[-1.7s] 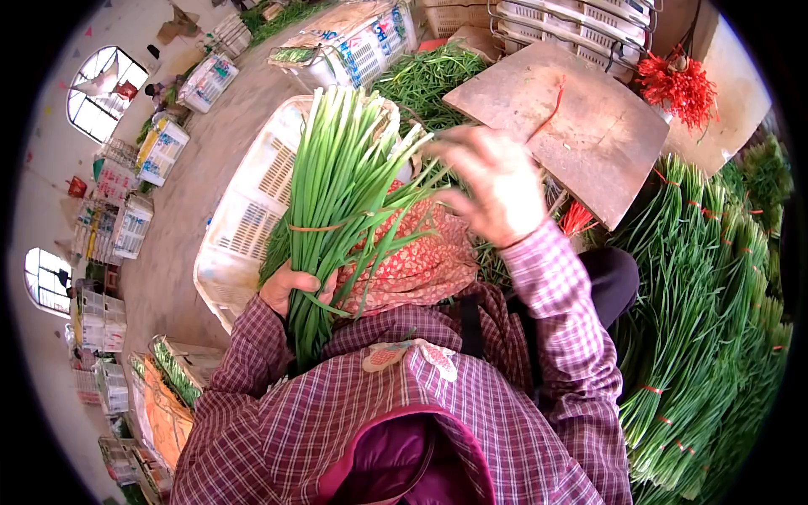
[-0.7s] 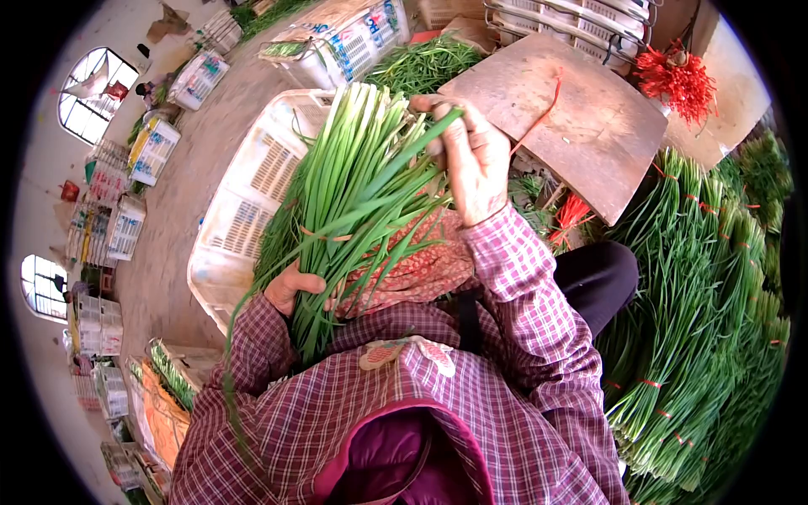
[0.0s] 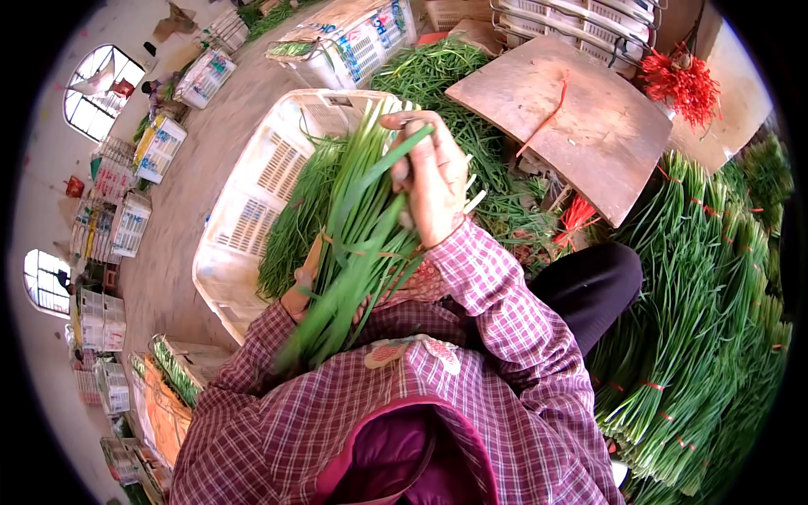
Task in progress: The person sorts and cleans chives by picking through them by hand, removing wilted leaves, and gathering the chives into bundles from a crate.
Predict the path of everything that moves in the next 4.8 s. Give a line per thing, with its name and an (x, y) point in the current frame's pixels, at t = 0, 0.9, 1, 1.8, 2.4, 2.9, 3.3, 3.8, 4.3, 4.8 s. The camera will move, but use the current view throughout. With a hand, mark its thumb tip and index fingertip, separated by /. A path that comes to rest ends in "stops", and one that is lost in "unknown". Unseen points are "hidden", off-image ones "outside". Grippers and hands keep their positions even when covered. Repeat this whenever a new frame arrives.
large bunch of green chives: (357, 221) (370, 224) (362, 222) (358, 220) (365, 219) (360, 215) (350, 207) (343, 190) (327, 213) (344, 204)
wilted brown chive leaf: (331, 240) (365, 263) (361, 255) (355, 250) (361, 253) (362, 247) (350, 233) (349, 221) (306, 229) (323, 227)
left hand: (334, 309)/(356, 265) (343, 311)/(363, 271) (341, 302)/(359, 263) (332, 305)/(343, 245) (338, 307)/(342, 242) (342, 303)/(348, 239) (333, 282)/(349, 242) (332, 275)/(346, 236) (313, 263)/(337, 237) (347, 275)/(342, 218)
right hand: (415, 125)/(387, 124) (492, 66)/(452, 78) (508, 79)/(483, 85) (523, 144)/(530, 136) (510, 115)/(514, 116) (386, 203)/(396, 204) (561, 248)/(554, 231) (368, 236)/(392, 222) (329, 309)/(334, 305) (335, 236)/(352, 225)

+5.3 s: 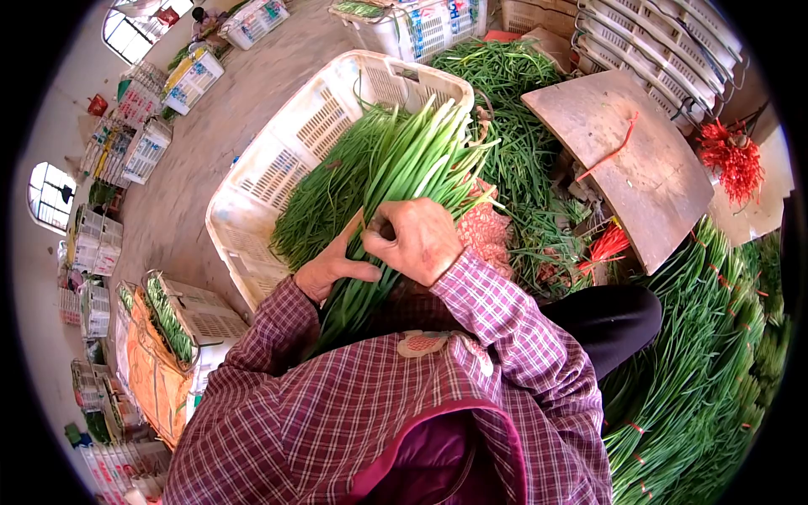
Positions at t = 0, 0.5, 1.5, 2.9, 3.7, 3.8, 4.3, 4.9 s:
large bunch of green chives: (398, 187) (396, 176) (402, 198) (399, 195) (388, 189) (388, 190) (383, 197) (372, 207)
wilted brown chive leaf: (367, 225) (355, 297) hidden hidden hidden hidden hidden hidden
left hand: (375, 275)/(377, 217) (372, 267)/(383, 212) (372, 262)/(384, 227) (355, 257)/(377, 244) (346, 272)/(375, 256) (344, 275)/(373, 255) (343, 277)/(365, 255) (332, 275)/(358, 258)
right hand: (372, 232)/(385, 228) (415, 221)/(390, 220) (460, 185)/(463, 172) (472, 214)/(469, 222) (484, 187)/(472, 185) (516, 178)/(492, 178) (488, 188)/(480, 184) (498, 169)/(491, 170)

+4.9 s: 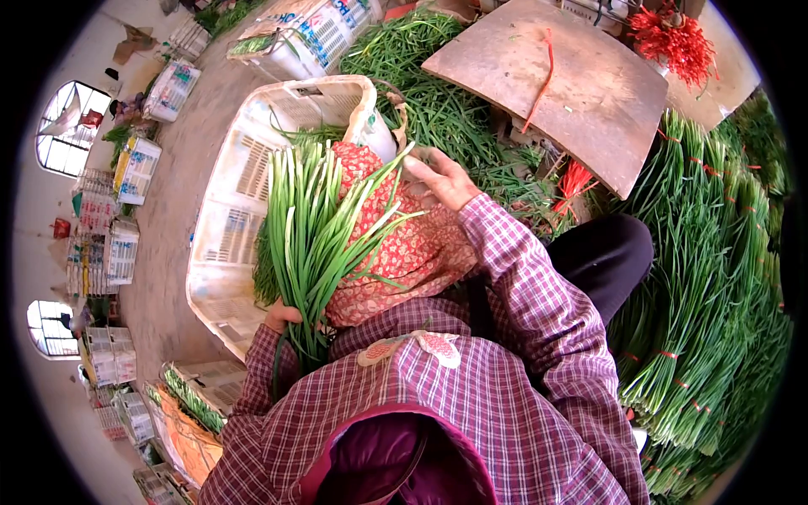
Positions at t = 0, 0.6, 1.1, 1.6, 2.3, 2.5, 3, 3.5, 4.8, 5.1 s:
large bunch of green chives: (313, 240) (329, 226) (289, 230) (290, 229) (293, 229) (289, 230) (287, 219) (312, 217) (315, 218) (322, 216)
small bunch of green chives: hidden (458, 109) (552, 233) (404, 202) (422, 259) (441, 231) (531, 202) (423, 237) (404, 232) (407, 228)
left hand: (299, 319)/(321, 291) (310, 313)/(332, 279) (285, 306)/(307, 278) (290, 306)/(308, 276) (287, 304)/(310, 275) (285, 301)/(313, 270) (287, 307)/(316, 273) (312, 301)/(332, 276) (313, 285)/(333, 256) (320, 292)/(332, 255)
right hand: (407, 157)/(408, 158) (517, 44)/(511, 47) (564, 113)/(547, 134) (384, 203)/(397, 189) (391, 175)/(387, 191) (439, 133)/(423, 147) (589, 93)/(567, 101) (447, 145)/(419, 134) (444, 137)/(429, 128) (401, 131)/(398, 146)

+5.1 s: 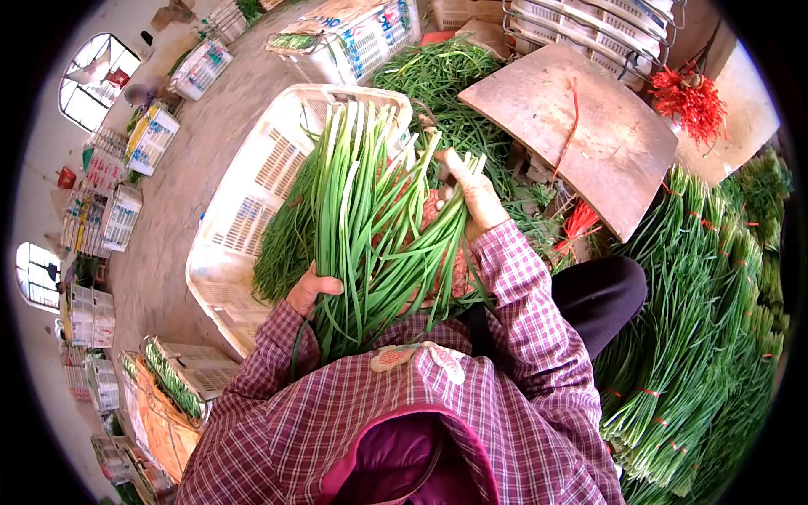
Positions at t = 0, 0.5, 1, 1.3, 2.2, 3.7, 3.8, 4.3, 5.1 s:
large bunch of green chives: (351, 217) (350, 216) (328, 213) (309, 215) (324, 196) (370, 206) (367, 206) (381, 215) (330, 211)
small bunch of green chives: (436, 240) (416, 217) (417, 230) (433, 234) (454, 244) (440, 234) (449, 228) (532, 192) (434, 245)
left hand: (338, 288)/(353, 256) (339, 290)/(354, 253) (325, 272)/(349, 254) (311, 258)/(335, 245) (327, 297)/(347, 238) (354, 281)/(371, 234) (352, 282)/(370, 235) (354, 291)/(369, 236) (314, 299)/(346, 269)
right hand: (447, 152)/(438, 165) (421, 148)/(415, 145) (438, 138)/(428, 148) (481, 132)/(466, 139) (428, 156)/(424, 163) (435, 146)/(427, 154) (447, 138)/(447, 154) (622, 112)/(610, 122) (379, 185)/(386, 157)

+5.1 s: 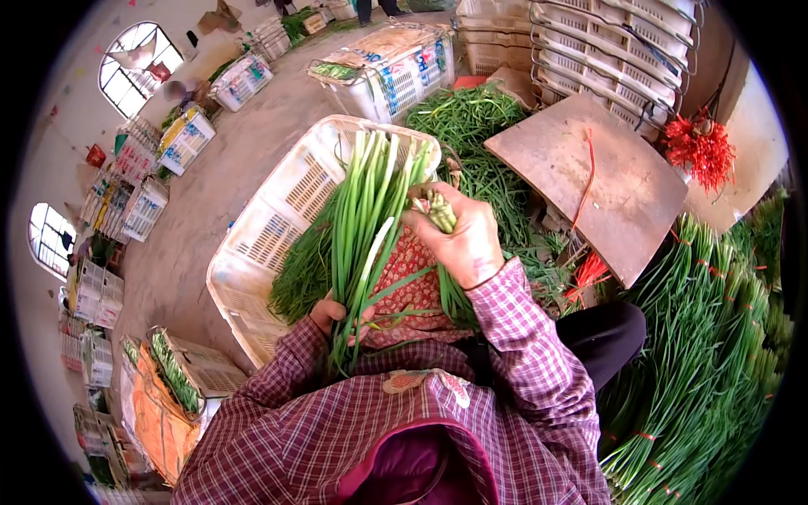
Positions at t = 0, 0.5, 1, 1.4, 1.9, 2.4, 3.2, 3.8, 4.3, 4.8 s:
large bunch of green chives: (360, 237) (345, 239) (354, 239) (338, 237) (346, 233) (353, 230) (377, 233) (398, 234) (486, 242) (497, 267)
small bunch of green chives: (449, 275) (479, 294) (431, 266) (465, 288) (441, 292) (494, 254) (481, 288) (497, 254) hidden hidden
left hand: (335, 314)/(368, 291) (332, 305)/(354, 292) (339, 312)/(366, 291) (326, 305)/(352, 289) (326, 309)/(355, 290) (336, 309)/(361, 289) (366, 303)/(379, 283) (382, 308)/(394, 269) (459, 316)/(467, 291) (461, 340)/(471, 322)
right hand: (408, 219)/(416, 196) (442, 265)/(441, 260) (394, 232)/(401, 209) (423, 246)/(425, 243) (398, 254)/(402, 239) (468, 177)/(476, 183) (444, 220)/(461, 232) (508, 169)/(500, 167) (551, 174)/(527, 168) (527, 204)/(509, 172)

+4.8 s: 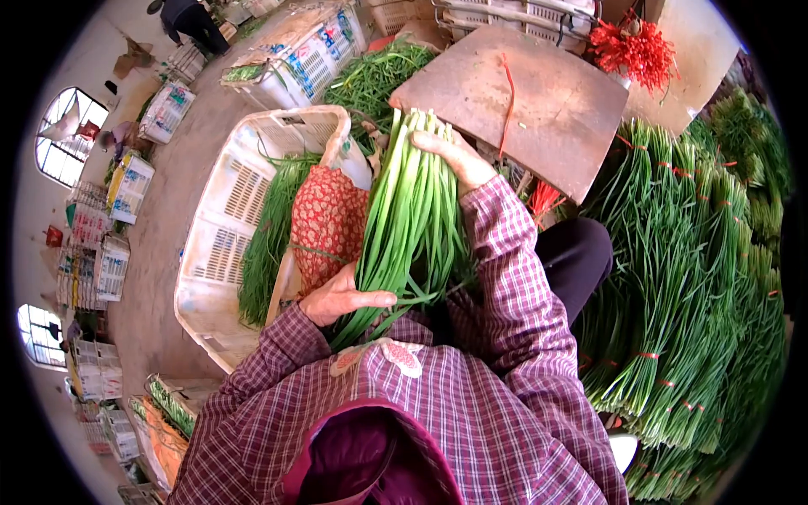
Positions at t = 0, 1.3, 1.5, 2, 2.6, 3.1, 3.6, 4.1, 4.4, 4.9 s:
large bunch of green chives: (407, 215) (364, 237) (337, 230) (267, 174) (344, 112) (371, 144) (278, 96) (271, 94) (262, 92) (269, 88)
left hand: (394, 300)/(402, 279) (336, 154)/(364, 134) (297, 150)/(319, 130) (150, 85)/(166, 63) (265, 1)/outside outside (136, 39)/(151, 17) (133, 41)/(158, 5) (139, 33)/outside (143, 20)/outside
right hand: (413, 139)/(397, 113) (310, 138)/(336, 114) (432, 176)/(432, 167) (475, 263)/(463, 250) (416, 15)/(436, 20) (315, 44)/(339, 21) (475, 219)/(483, 207) (357, 108)/(359, 98) (320, 84)/(341, 62) (420, 72)/(433, 77)

